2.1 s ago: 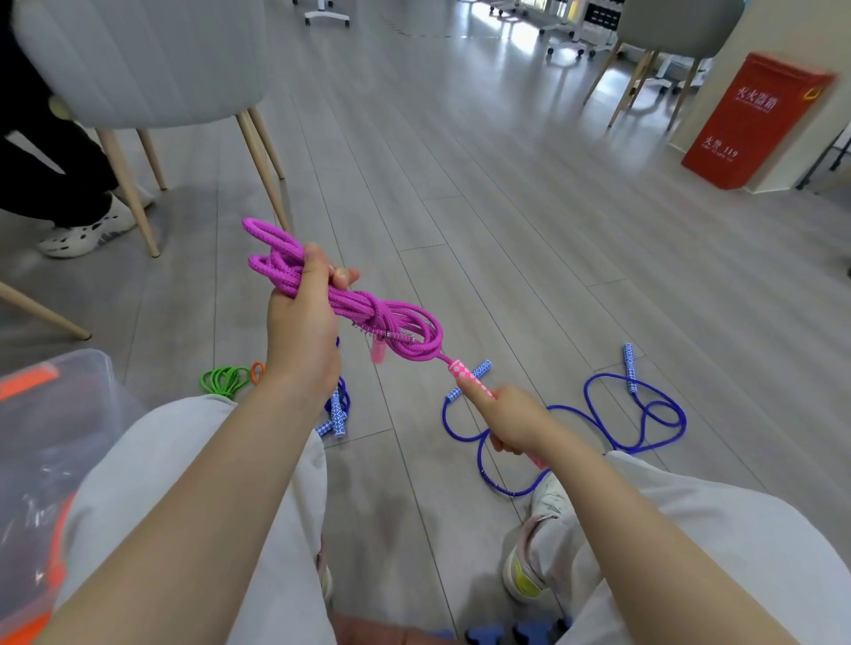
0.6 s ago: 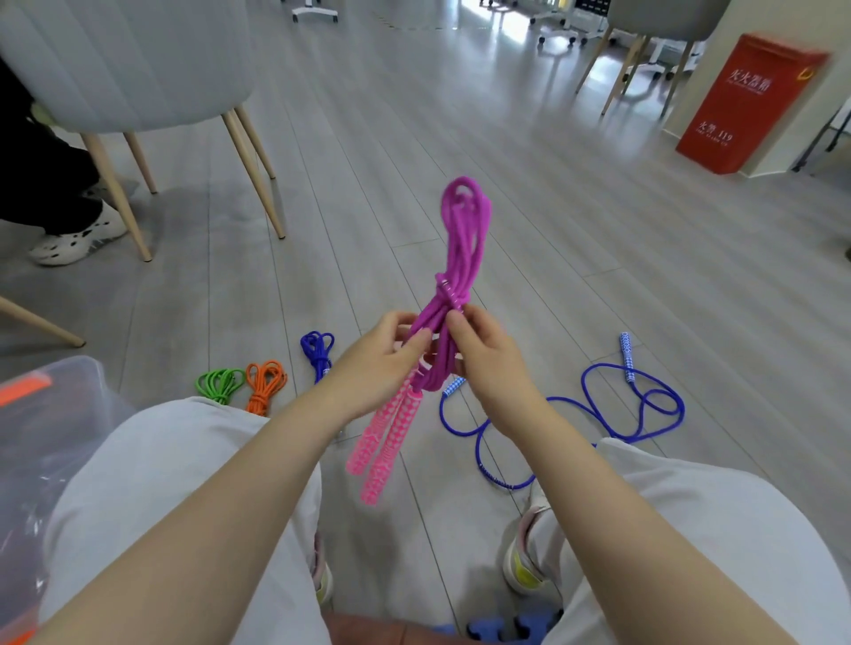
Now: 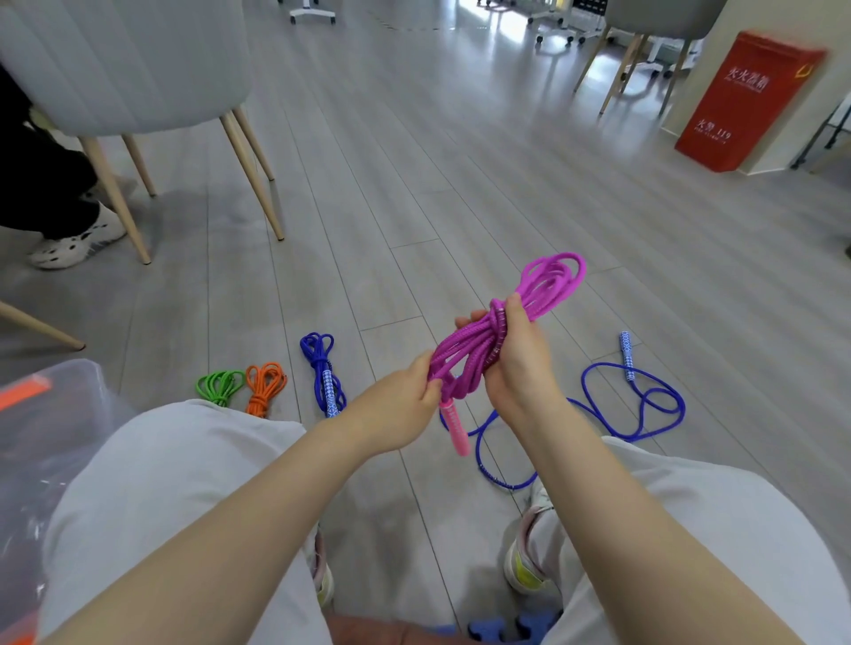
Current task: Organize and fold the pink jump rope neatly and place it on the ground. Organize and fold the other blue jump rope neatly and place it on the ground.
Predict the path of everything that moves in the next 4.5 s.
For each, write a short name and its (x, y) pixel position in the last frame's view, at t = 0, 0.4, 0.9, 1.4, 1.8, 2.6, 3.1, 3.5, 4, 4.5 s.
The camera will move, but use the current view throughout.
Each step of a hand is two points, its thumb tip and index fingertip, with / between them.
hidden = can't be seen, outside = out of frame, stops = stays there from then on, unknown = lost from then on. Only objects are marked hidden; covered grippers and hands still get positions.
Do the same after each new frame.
pink jump rope: (495, 328) (517, 317) (494, 312) (407, 346) (333, 347) (292, 385) stops
blue jump rope with patterned handles: (601, 415) (601, 415) (601, 415) (601, 415) (601, 415) (601, 415) (601, 415) (589, 428) (574, 414) (494, 361)
left hand: (440, 375)/(447, 369) (457, 383)/(462, 373) (482, 371)/(470, 347) (404, 385)/(379, 366) (339, 380)/(319, 375) (303, 402)/(268, 396) (383, 400)/(383, 386) (422, 434)/(427, 419) (439, 410)/(445, 392) (451, 350)/(460, 365)
right hand: (511, 297)/(489, 306) (540, 281)/(514, 291) (506, 269)/(494, 281) (398, 326)/(408, 330) (338, 345)/(340, 334) (340, 391)/(331, 376) (442, 405)/(440, 399) (469, 431)/(467, 430) (458, 385)/(459, 389) (481, 297)/(477, 292)

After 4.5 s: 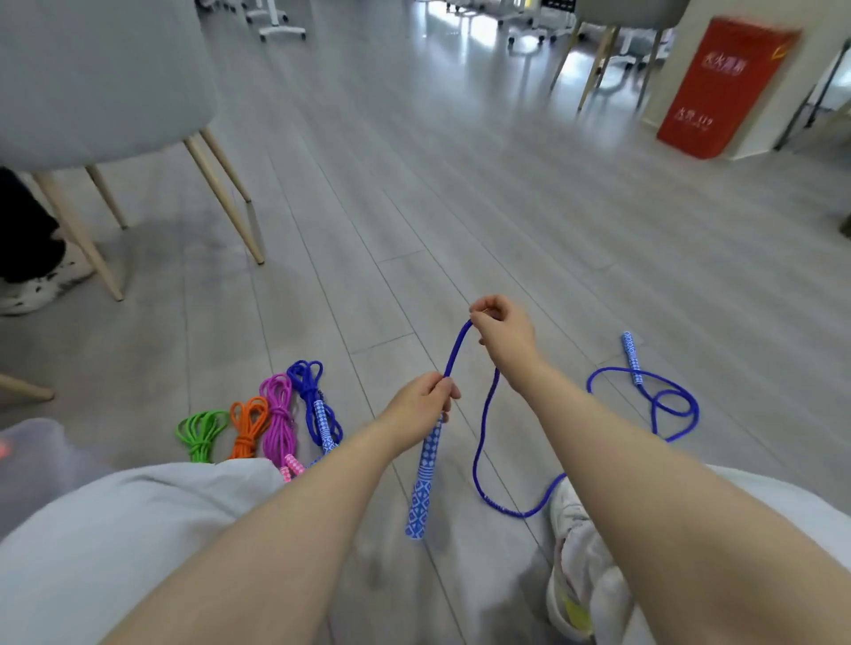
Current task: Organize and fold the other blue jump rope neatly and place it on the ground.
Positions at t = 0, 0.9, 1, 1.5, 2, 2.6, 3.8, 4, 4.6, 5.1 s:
blue jump rope with patterned handles: (495, 379) (471, 258) (470, 239) (422, 306) (400, 304) (376, 295) (453, 335) (442, 338) (294, 283) (389, 309)
left hand: (447, 380)/(458, 396) (223, 259)/(233, 258) (302, 281)/(321, 276) (410, 310)/(447, 310) (380, 278)/(419, 270) (254, 250)/(255, 249) (446, 330)/(477, 339) (446, 317)/(470, 349) (257, 248)/(267, 258) (379, 287)/(404, 307)
right hand: (475, 318)/(470, 313) (576, 292)/(568, 302) (560, 285)/(547, 296) (451, 327)/(427, 320) (423, 346)/(432, 360) (533, 316)/(562, 350) (487, 286)/(478, 298) (482, 296)/(481, 311) (587, 285)/(575, 308) (457, 304)/(444, 303)

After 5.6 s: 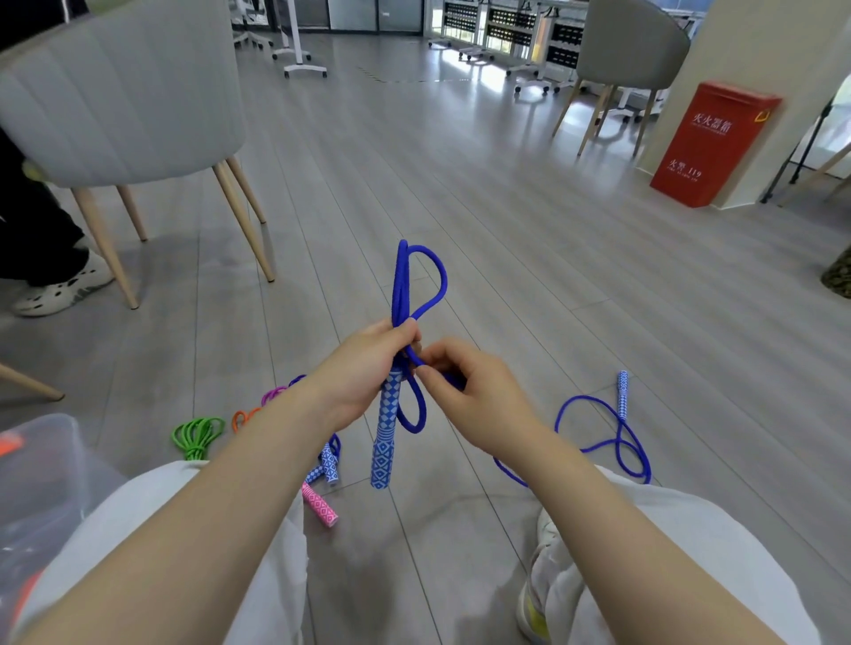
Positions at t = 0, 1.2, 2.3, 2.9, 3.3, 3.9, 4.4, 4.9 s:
blue jump rope with patterned handles: (406, 339) (383, 339) (415, 356) (344, 317) (398, 338) (408, 346) (306, 306) (330, 315)
left hand: (416, 323)/(423, 344) (393, 320)/(406, 329) (433, 344)/(437, 360) (344, 291)/(355, 309) (402, 297)/(421, 335) (410, 319)/(424, 343) (288, 272)/(292, 284) (329, 276)/(338, 296)
right hand: (421, 366)/(416, 365) (498, 328)/(492, 341) (470, 338)/(491, 347) (511, 309)/(506, 313) (431, 350)/(421, 341) (426, 344)/(437, 353) (519, 334)/(523, 338) (522, 315)/(519, 318)

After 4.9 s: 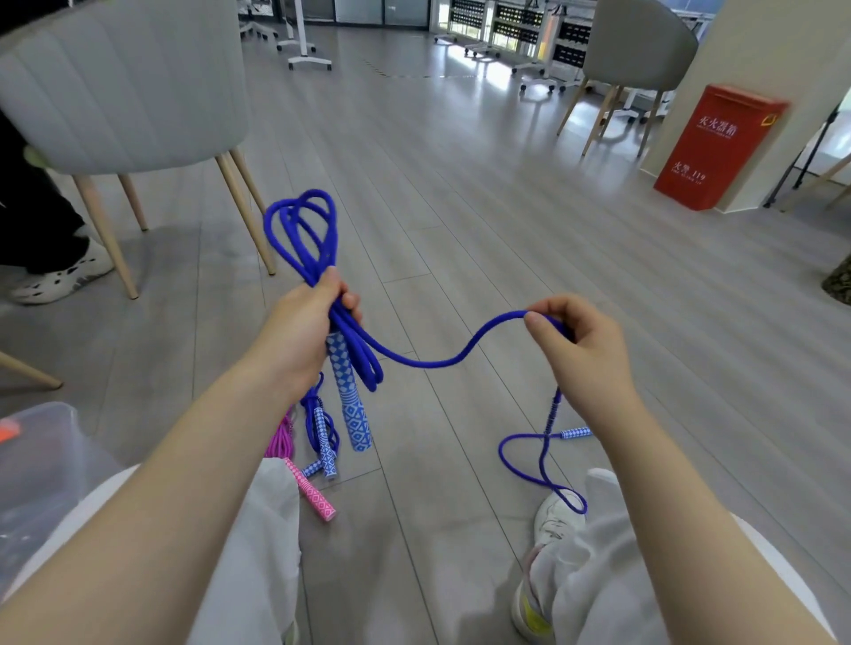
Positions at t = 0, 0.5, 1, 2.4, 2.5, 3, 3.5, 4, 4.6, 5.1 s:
blue jump rope with patterned handles: (335, 309) (423, 345) (437, 364) (398, 329) (399, 330) (406, 330) (291, 293) (373, 320) (429, 355) (427, 360)
left hand: (334, 269)/(343, 290) (430, 315)/(450, 338) (458, 349)/(474, 362) (404, 300)/(420, 317) (402, 299)/(418, 317) (413, 309)/(431, 316) (283, 257)/(293, 270) (390, 296)/(404, 315) (447, 331)/(459, 357) (454, 355)/(461, 370)
right hand: (528, 313)/(525, 316) (449, 342)/(444, 341) (460, 339)/(458, 339) (439, 339)/(417, 331) (435, 348)/(411, 341) (439, 347)/(433, 332) (508, 354)/(509, 374) (473, 332)/(464, 339) (449, 342)/(475, 341) (450, 346)/(461, 363)

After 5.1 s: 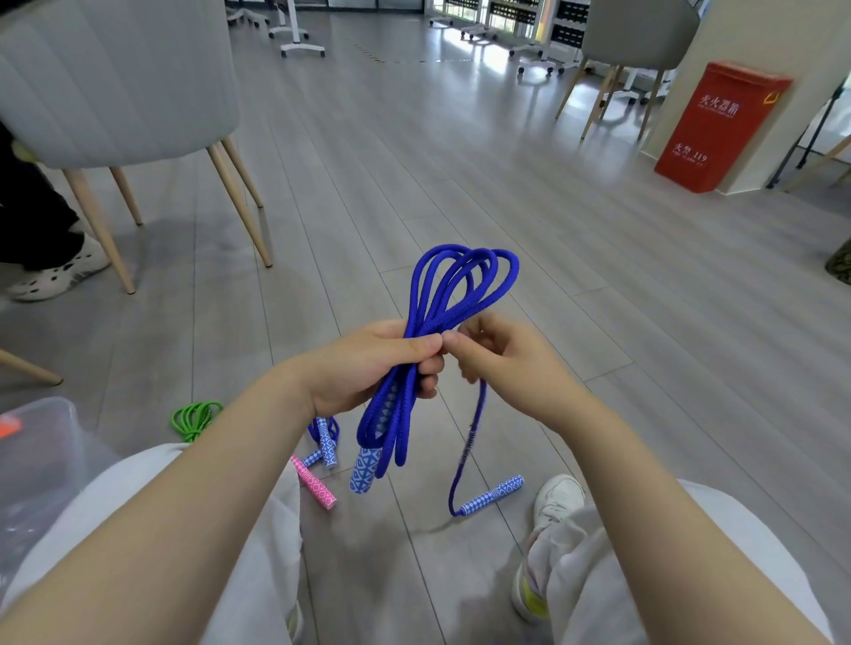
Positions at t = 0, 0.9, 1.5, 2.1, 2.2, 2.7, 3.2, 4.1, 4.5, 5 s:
blue jump rope with patterned handles: (418, 346) (392, 322) (436, 348) (436, 345) (435, 346) (386, 310) (343, 325) (399, 349) (430, 385) (446, 432)
left hand: (444, 340)/(451, 355) (411, 309)/(426, 324) (457, 345)/(467, 342) (453, 347)/(460, 358) (451, 345)/(459, 360) (401, 299)/(408, 312) (357, 306)/(342, 310) (414, 347)/(413, 347) (452, 399)/(451, 384) (447, 448)/(438, 445)
right hand: (439, 331)/(453, 348) (489, 313)/(485, 310) (467, 297)/(471, 294) (489, 275)/(481, 282) (504, 272)/(477, 292) (417, 439)/(407, 445) (458, 359)/(460, 370) (517, 308)/(509, 320) (524, 292)/(514, 304) (463, 325)/(460, 330)

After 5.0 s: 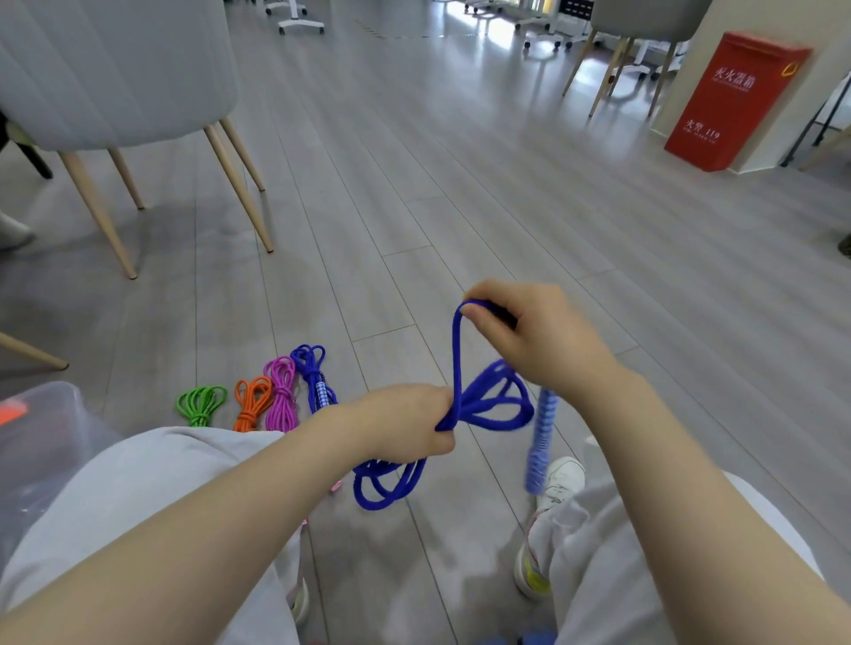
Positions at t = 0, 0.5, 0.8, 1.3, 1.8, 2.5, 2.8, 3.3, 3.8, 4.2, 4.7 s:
blue jump rope with patterned handles: (449, 415) (433, 346) (358, 291) (415, 354) (437, 401) (395, 280) (390, 293) (408, 338) (455, 352) (388, 267) (382, 327)
left hand: (451, 431)/(441, 427) (455, 372)/(448, 358) (383, 298)/(352, 282) (417, 350)/(408, 349) (443, 410)/(449, 404) (393, 295)/(383, 283) (394, 297)/(380, 293) (403, 334)/(396, 324) (451, 362)/(451, 349) (392, 275)/(377, 268) (378, 320)/(370, 307)
right hand: (466, 305)/(464, 311) (477, 364)/(477, 367) (403, 350)/(414, 388) (428, 353)/(442, 375) (436, 371)/(440, 365) (409, 348)/(413, 377) (399, 351)/(408, 384) (434, 349)/(445, 361) (464, 336)/(458, 335) (399, 367)/(409, 386) (424, 390)/(399, 356)

